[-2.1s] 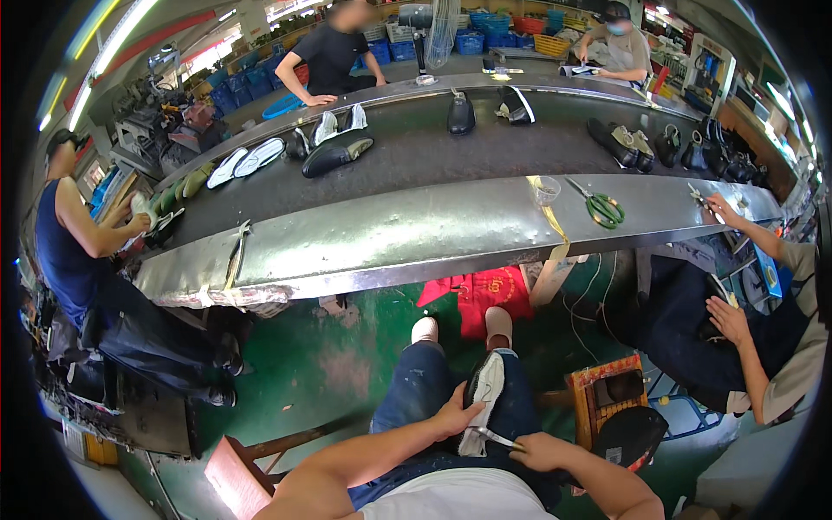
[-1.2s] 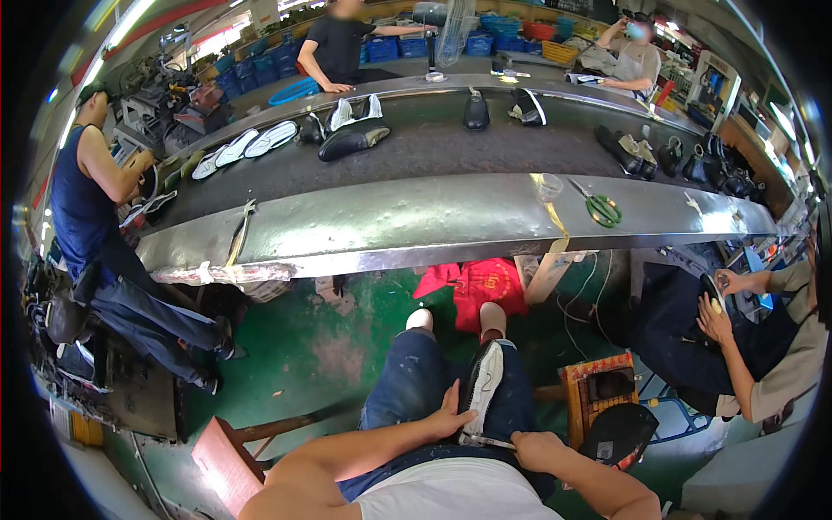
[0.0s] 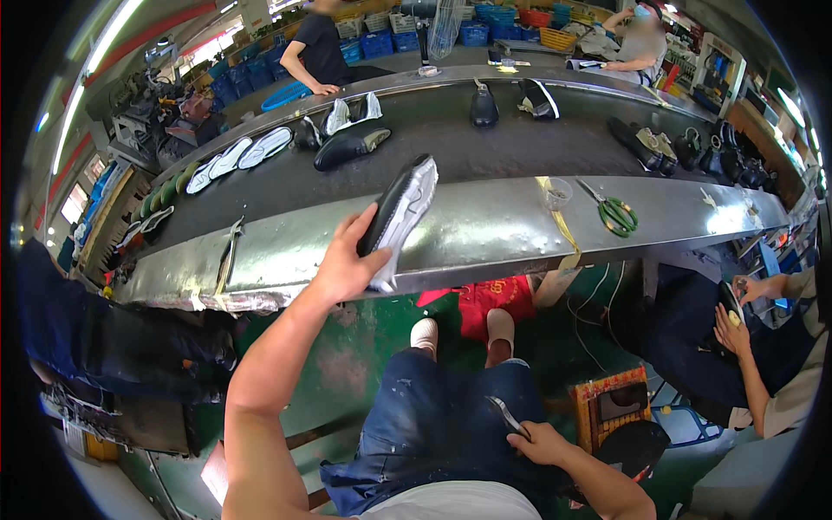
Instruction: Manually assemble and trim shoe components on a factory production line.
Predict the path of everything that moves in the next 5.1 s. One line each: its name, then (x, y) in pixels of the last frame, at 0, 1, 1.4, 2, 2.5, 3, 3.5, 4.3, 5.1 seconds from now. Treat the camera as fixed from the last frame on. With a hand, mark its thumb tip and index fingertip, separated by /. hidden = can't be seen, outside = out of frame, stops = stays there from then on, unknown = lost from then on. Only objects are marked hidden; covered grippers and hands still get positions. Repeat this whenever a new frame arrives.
metal lasting pliers: (510, 417) (504, 249) (511, 263) (508, 268) (513, 277) (505, 260) (526, 285) (529, 381) (490, 419)
black loafer on green last: (399, 218) (470, 155) (490, 154) stops
black shoe with white bottom: (352, 147) (352, 147) (352, 147) (415, 124) (474, 106) stops
black shoe with insole marked 2: (368, 105) (368, 105) (368, 105) (368, 105) (381, 110) (374, 126) (453, 389) (452, 410) (455, 415)
left hand: (386, 251)/(372, 210) (456, 163)/(443, 150) (371, 130)/(341, 122) (402, 123)/(381, 134) (384, 113)/(355, 118) (365, 125)/(368, 134) (420, 421)/(411, 358) (464, 379)/(462, 343) (446, 384)/(446, 355)
right hand: (507, 438)/(516, 440) (521, 258)/(528, 233) (531, 266)/(532, 239) (532, 267)/(531, 243) (537, 273)/(538, 252) (522, 266)/(526, 241) (522, 302)/(537, 283) (519, 414)/(520, 407) (483, 438)/(477, 436)

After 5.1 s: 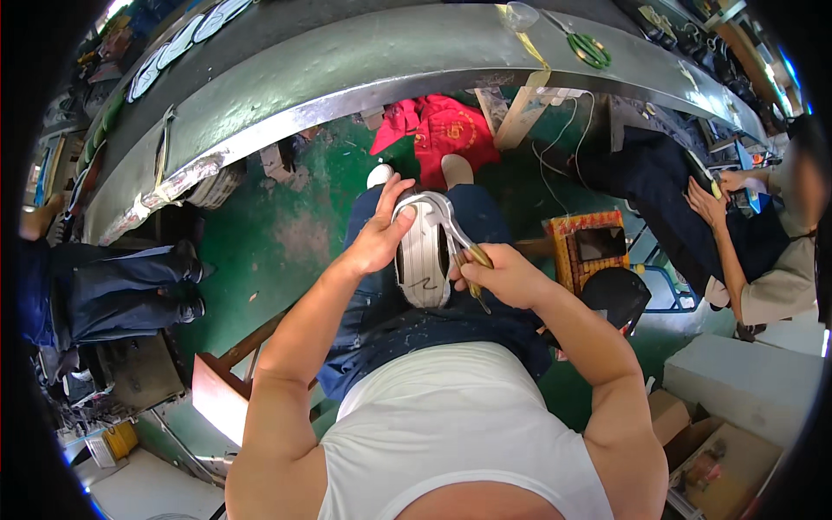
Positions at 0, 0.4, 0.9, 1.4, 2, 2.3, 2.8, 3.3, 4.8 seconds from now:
metal lasting pliers: (465, 247) (450, 224) (441, 234) (454, 208) (488, 212) (487, 223) (482, 264) (460, 268) (470, 211)
black shoe with insole marked 2: (425, 250) (420, 250) (415, 247) (419, 249) (447, 242) (452, 250) (456, 238) (455, 242) (455, 235)
left hand: (411, 211)/(407, 181) (405, 210)/(408, 188) (399, 212)/(402, 189) (414, 215)/(411, 187) (429, 231)/(429, 223) (431, 264)/(442, 225) (446, 281)/(429, 230) (411, 230)/(432, 234) (444, 248)/(447, 214)
right hand: (461, 269)/(454, 269) (458, 246)/(466, 242) (459, 257)/(464, 246) (460, 250)/(459, 245) (465, 245)/(482, 238) (476, 260)/(487, 243) (502, 281)/(502, 267) (480, 290)/(486, 279) (479, 229)/(487, 226)

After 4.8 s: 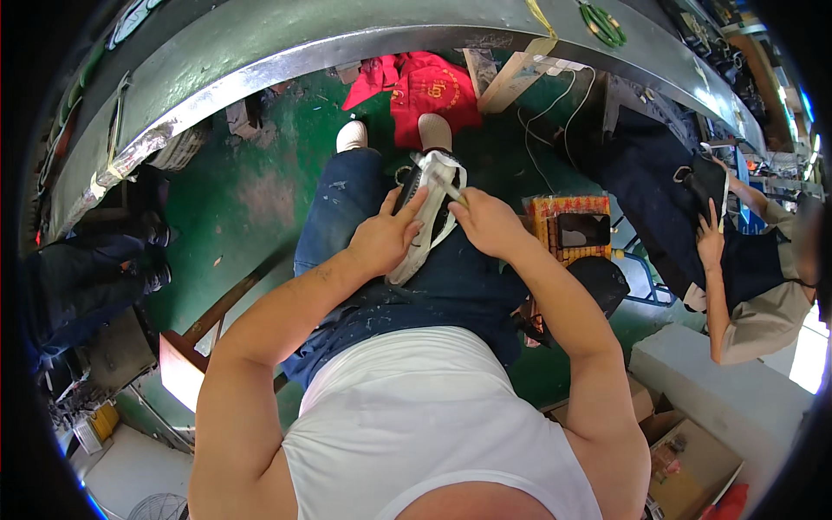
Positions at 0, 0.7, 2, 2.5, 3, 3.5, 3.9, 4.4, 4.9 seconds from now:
metal lasting pliers: (446, 186) (426, 234) (450, 233) (434, 228) (435, 221) (441, 242) (474, 229) (449, 196) (437, 249)
black shoe with insole marked 2: (426, 216) (424, 219) (415, 227) stops
left hand: (414, 224)/(419, 187) (403, 241)/(390, 210) (402, 211)/(392, 209) (397, 206)/(391, 212) (379, 183)/(393, 187) (415, 192)/(418, 188) (431, 194)/(418, 188) (430, 203)/(414, 194) (429, 199)/(411, 193)
right hand: (454, 207)/(463, 203) (443, 247)/(452, 249) (461, 266)/(462, 261) (452, 255)/(452, 243) (452, 253)/(464, 250) (437, 255)/(428, 259) (478, 239)/(470, 252) (466, 214)/(480, 227) (456, 270)/(462, 255)

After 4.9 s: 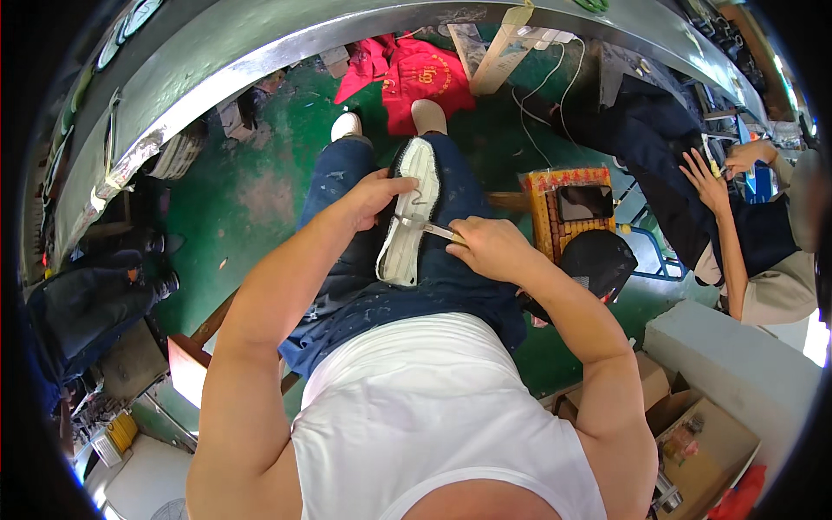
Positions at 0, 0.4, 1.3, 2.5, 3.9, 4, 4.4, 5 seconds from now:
metal lasting pliers: (430, 229) (440, 237) (436, 257) (438, 206) (471, 202) stops
black shoe with insole marked 2: (410, 212) (414, 213) (417, 205) (413, 204) (307, 75) (308, 75) (312, 74) (299, 36)
left hand: (418, 179)/(403, 176) (417, 206)/(406, 179) (413, 223)/(386, 180) (416, 247)/(379, 198) (282, 90)/(337, 73) (283, 91)/(337, 73) (287, 93)/(342, 75) (264, 41)/(326, 18)
right hand: (452, 249)/(457, 234) (460, 259)/(473, 252) (457, 277)/(471, 271) (446, 233)/(451, 237) (477, 212)/(470, 226) stops

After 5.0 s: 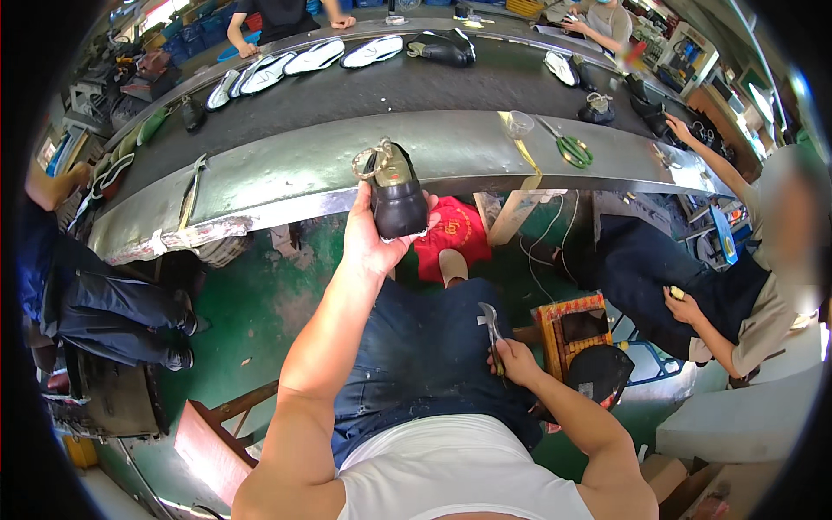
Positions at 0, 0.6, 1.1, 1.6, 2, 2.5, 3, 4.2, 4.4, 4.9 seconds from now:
metal lasting pliers: (493, 335) (492, 335) (494, 329) (489, 308) (492, 296) hidden hidden (468, 332) (479, 332) (476, 327)
black shoe with insole marked 2: (397, 191) (398, 193) (406, 83) (412, 85) (425, 87) stops
black shoe with insole marked S: (268, 73) (268, 73) (268, 73) (268, 73) (268, 73) (268, 73) (278, 73) (285, 163) (292, 165) (306, 184)
black shoe with insole marked S: (247, 75) (247, 75) (247, 75) (247, 75) (247, 75) (247, 75) (255, 71) (241, 164) (246, 158) (246, 158)
left hand: (362, 183)/(409, 179) (371, 185)/(413, 187) (360, 63)/(379, 81) (367, 70)/(374, 81) (308, 69)/(303, 81) (244, 81)/(232, 97) (253, 80)/(237, 92) (260, 213)/(232, 191) (299, 156)/(268, 132) (319, 129)/(314, 127)
right hand: (498, 341)/(491, 354) (498, 341)/(489, 355) (501, 333)/(490, 348) (499, 307)/(488, 328) (502, 293)/(494, 314) (506, 288)/(506, 303) (495, 291)/(493, 300) (475, 347)/(475, 359) (481, 346)/(480, 356) (477, 343)/(478, 352)

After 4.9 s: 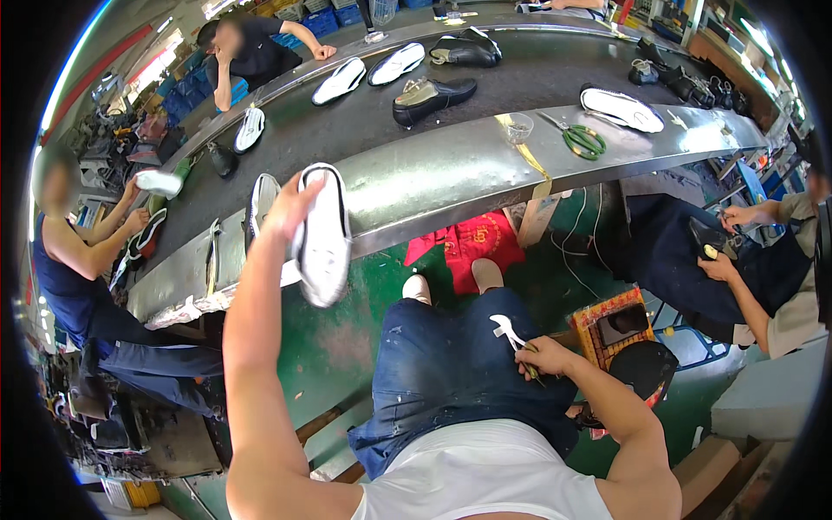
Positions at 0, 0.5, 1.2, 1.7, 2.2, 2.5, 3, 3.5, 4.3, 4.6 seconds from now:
metal lasting pliers: (514, 341) (510, 339) (494, 340) (488, 346) (489, 317) (502, 328) (501, 377) (499, 367) (495, 337) (499, 335)
black shoe with insole marked S: (322, 234) (462, 351) (468, 357) (468, 358) (473, 356) (475, 353) (476, 353) (486, 347) (485, 339) (483, 338)
left hand: (322, 179)/(320, 175) (449, 319)/(446, 292) (457, 327)/(455, 304) (460, 320)/(458, 302) (471, 324)/(468, 300) (474, 333)/(465, 306) (483, 388)/(471, 356) (483, 383)/(460, 349) (469, 348)/(456, 330) (472, 348)/(464, 322)
right hand: (516, 357)/(518, 365) (517, 370)/(517, 367) (504, 361)/(508, 361) (506, 374)/(514, 362) (500, 347)/(504, 333) (506, 352)/(512, 349) (528, 392)/(520, 367) (532, 382)/(530, 370) (526, 349)/(518, 321) (513, 348)/(516, 338)

